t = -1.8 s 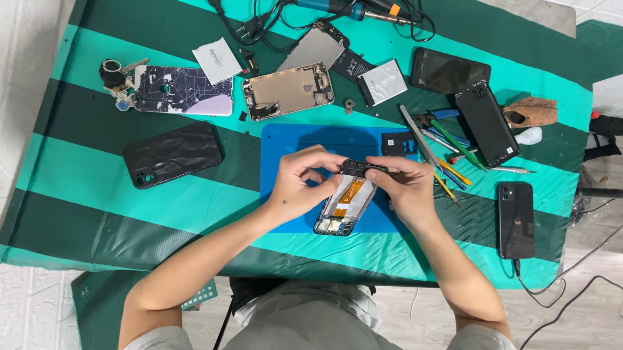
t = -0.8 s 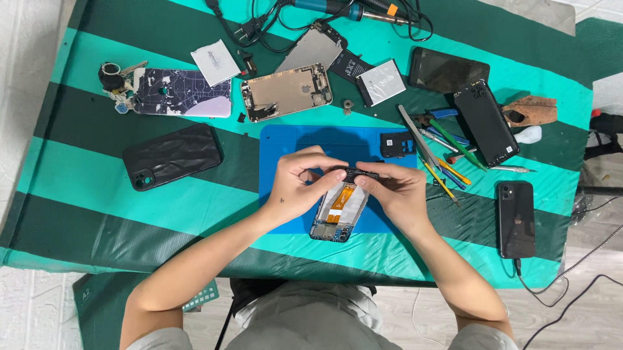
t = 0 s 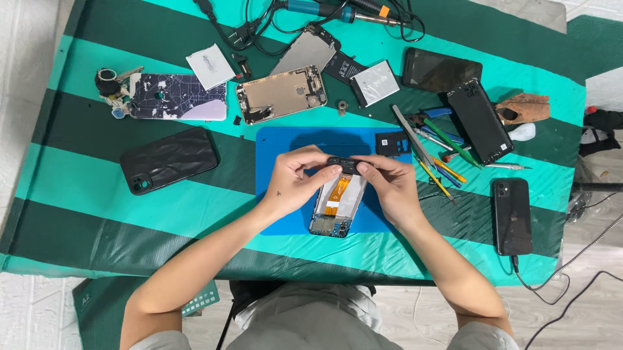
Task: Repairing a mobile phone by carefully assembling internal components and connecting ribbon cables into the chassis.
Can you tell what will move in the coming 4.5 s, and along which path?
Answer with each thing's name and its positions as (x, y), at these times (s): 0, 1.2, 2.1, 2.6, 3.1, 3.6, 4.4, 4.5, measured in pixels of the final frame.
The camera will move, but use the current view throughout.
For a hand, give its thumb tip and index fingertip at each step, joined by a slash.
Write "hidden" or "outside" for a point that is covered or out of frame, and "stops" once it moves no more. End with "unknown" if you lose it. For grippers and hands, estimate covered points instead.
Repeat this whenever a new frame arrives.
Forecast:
open phone chassis with orange ribbon cable: (338, 198) (330, 202) (334, 193) (327, 205) (333, 199) (352, 196) stops
small black speaker cover: (345, 165) (352, 179) (354, 180) (355, 168) (350, 168) (355, 191) stops
left hand: (336, 167)/(340, 162) (334, 182)/(339, 175) (336, 196)/(348, 176) (336, 181)/(343, 160) (332, 171)/(333, 167) (339, 187)/(348, 183) (342, 196)/(347, 184) (342, 195)/(345, 183)
right hand: (359, 166)/(353, 159) (358, 187)/(355, 176) (354, 186)/(354, 175) (356, 177)/(354, 166) (358, 180)/(358, 166) (365, 197)/(360, 185) stops

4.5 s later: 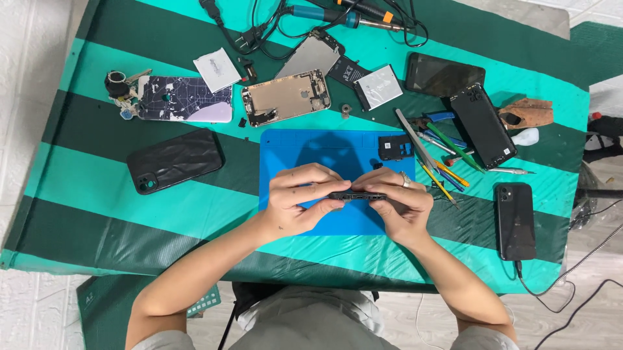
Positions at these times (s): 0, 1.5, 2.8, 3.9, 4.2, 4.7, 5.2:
open phone chassis with orange ribbon cable: (355, 197) (327, 212) (329, 191) (326, 200) (326, 199) (328, 187) (336, 196)
small black speaker cover: (356, 195) (368, 185) (397, 179) (394, 192) (392, 190) (393, 173) (382, 202)
left hand: (343, 197)/(347, 185) (339, 188)/(349, 169) (337, 172)/(341, 152) (333, 180)/(339, 169) (333, 179)/(338, 167) (331, 165)/(343, 148) (340, 182)/(350, 167)
right hand: (370, 200)/(363, 189) (358, 185)/(352, 174) (362, 174)/(368, 164) (359, 187)/(361, 186) (358, 184)/(359, 181) (364, 166)/(370, 152) (363, 182)/(357, 183)

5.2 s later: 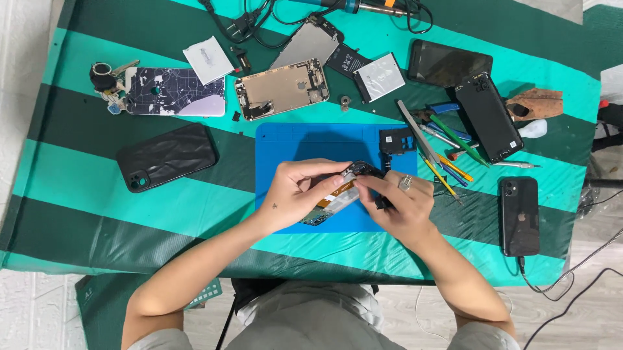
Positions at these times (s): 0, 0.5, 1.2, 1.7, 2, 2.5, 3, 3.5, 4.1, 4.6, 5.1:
open phone chassis with orange ribbon cable: (335, 194) (333, 201) (330, 203) (331, 195) (330, 197) (330, 197) (329, 197) (328, 199) (322, 207) (334, 204) (342, 209)
small black speaker cover: (384, 201) (388, 201) (386, 202) (394, 176) (370, 169) (361, 170) (358, 167) (357, 170) (349, 180) (348, 176) (351, 171)
right hand: (363, 180)/(358, 181) (362, 181)/(358, 183) (360, 188)/(357, 180) (399, 178)/(372, 163) (377, 168)/(372, 157) (368, 169)/(364, 162) (367, 167)/(363, 163) (360, 175)/(364, 155) (351, 188)/(351, 172) (361, 183)/(353, 177) (364, 167)/(360, 165)

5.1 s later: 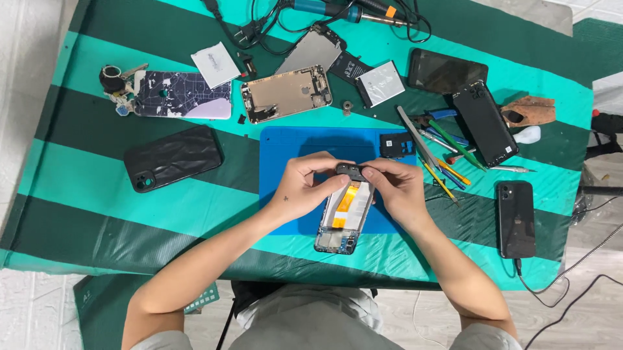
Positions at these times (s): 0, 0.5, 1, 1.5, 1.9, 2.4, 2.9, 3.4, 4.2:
open phone chassis with orange ribbon cable: (345, 209) (346, 202) (358, 144) (334, 131) (342, 132) (341, 138) (343, 141) (335, 128) (335, 172)
small black speaker cover: (353, 172) (361, 165) (404, 137) (365, 166) (356, 178) (348, 183) (342, 187) (337, 174) (329, 209)
left hand: (348, 175)/(354, 164) (349, 173)/(354, 160) (305, 137)/(321, 126) (330, 154)/(326, 123) (348, 184)/(330, 125) (345, 176)/(330, 126) (344, 174)/(335, 127) (331, 156)/(325, 114) (345, 167)/(340, 154)
right hand: (365, 169)/(362, 167) (363, 174)/(365, 161) (394, 145)/(395, 135) (355, 173)/(366, 148) (342, 188)/(350, 169) (340, 184)/(351, 171) (377, 158)/(381, 139) (383, 152)/(381, 148) (354, 176)/(356, 159)

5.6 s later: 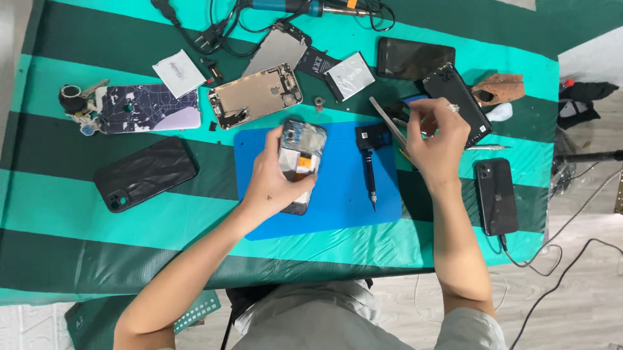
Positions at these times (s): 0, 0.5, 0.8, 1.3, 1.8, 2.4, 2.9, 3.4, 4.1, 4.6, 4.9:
open phone chassis with orange ribbon cable: (300, 166) (328, 208) (330, 208) (327, 196) (312, 177) (318, 190) (295, 168) (297, 144) (301, 134) (311, 137) (313, 141)
small black speaker cover: (294, 209) hidden hidden hidden (291, 216) (293, 228) (284, 209) (304, 188) hidden hidden hidden
silver battery with black edges: (349, 77) (349, 77) (349, 77) (349, 77) (349, 77) (349, 77) (340, 91) (375, 129) (328, 143) (316, 152) (313, 155)
left hand: (313, 178)/(292, 128) (325, 226)/(345, 177) (323, 223)/(346, 175) (320, 213)/(335, 157) (295, 183)/(307, 130) (312, 200)/(325, 151) (284, 167)/(288, 133) (285, 175)/(291, 124) (287, 156)/(283, 114) (290, 160)/(283, 99) (295, 164)/(289, 104)
right hand: (418, 111)/(411, 106) (380, 148)/(376, 141) (375, 148)/(373, 124) (378, 150)/(377, 123) (435, 115)/(427, 107) (379, 112)/(369, 95) (351, 104)/(328, 74) (383, 120)/(356, 95) (338, 147)/(347, 131) (331, 150)/(332, 130) (332, 147)/(335, 130)

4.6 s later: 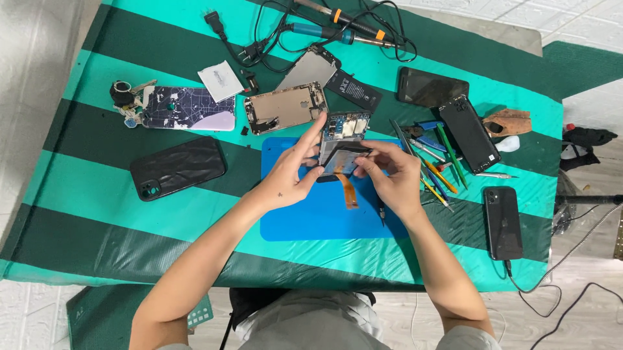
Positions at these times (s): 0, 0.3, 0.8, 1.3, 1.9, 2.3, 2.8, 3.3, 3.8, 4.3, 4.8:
open phone chassis with orange ribbon cable: (343, 146) (344, 149) (345, 151) (344, 151) (336, 149) (331, 159) (340, 168) (342, 171) (346, 174) (348, 178) (337, 166)
silver battery with black edges: (346, 159) (344, 161) (342, 162) (341, 160) (334, 159) (328, 171) (333, 177) stops
left hand: (320, 165)/(323, 109) (324, 169)/(327, 114) (322, 168)/(324, 119) (327, 168)/(332, 119) (328, 170)/(321, 114) (332, 169)/(323, 129) (336, 178)/(338, 148) (335, 180)/(339, 157) (336, 183)/(345, 162) (334, 183)/(349, 168) (338, 176)/(330, 140)
right hand: (357, 160)/(361, 141) (360, 157)/(364, 141) (354, 158)/(372, 142) (348, 159)/(361, 150) (342, 170)/(354, 148) (344, 170)/(359, 143) (355, 166)/(361, 163) (354, 169)/(365, 161) (357, 172)/(362, 160) (357, 172)/(361, 161) (364, 166)/(370, 141)

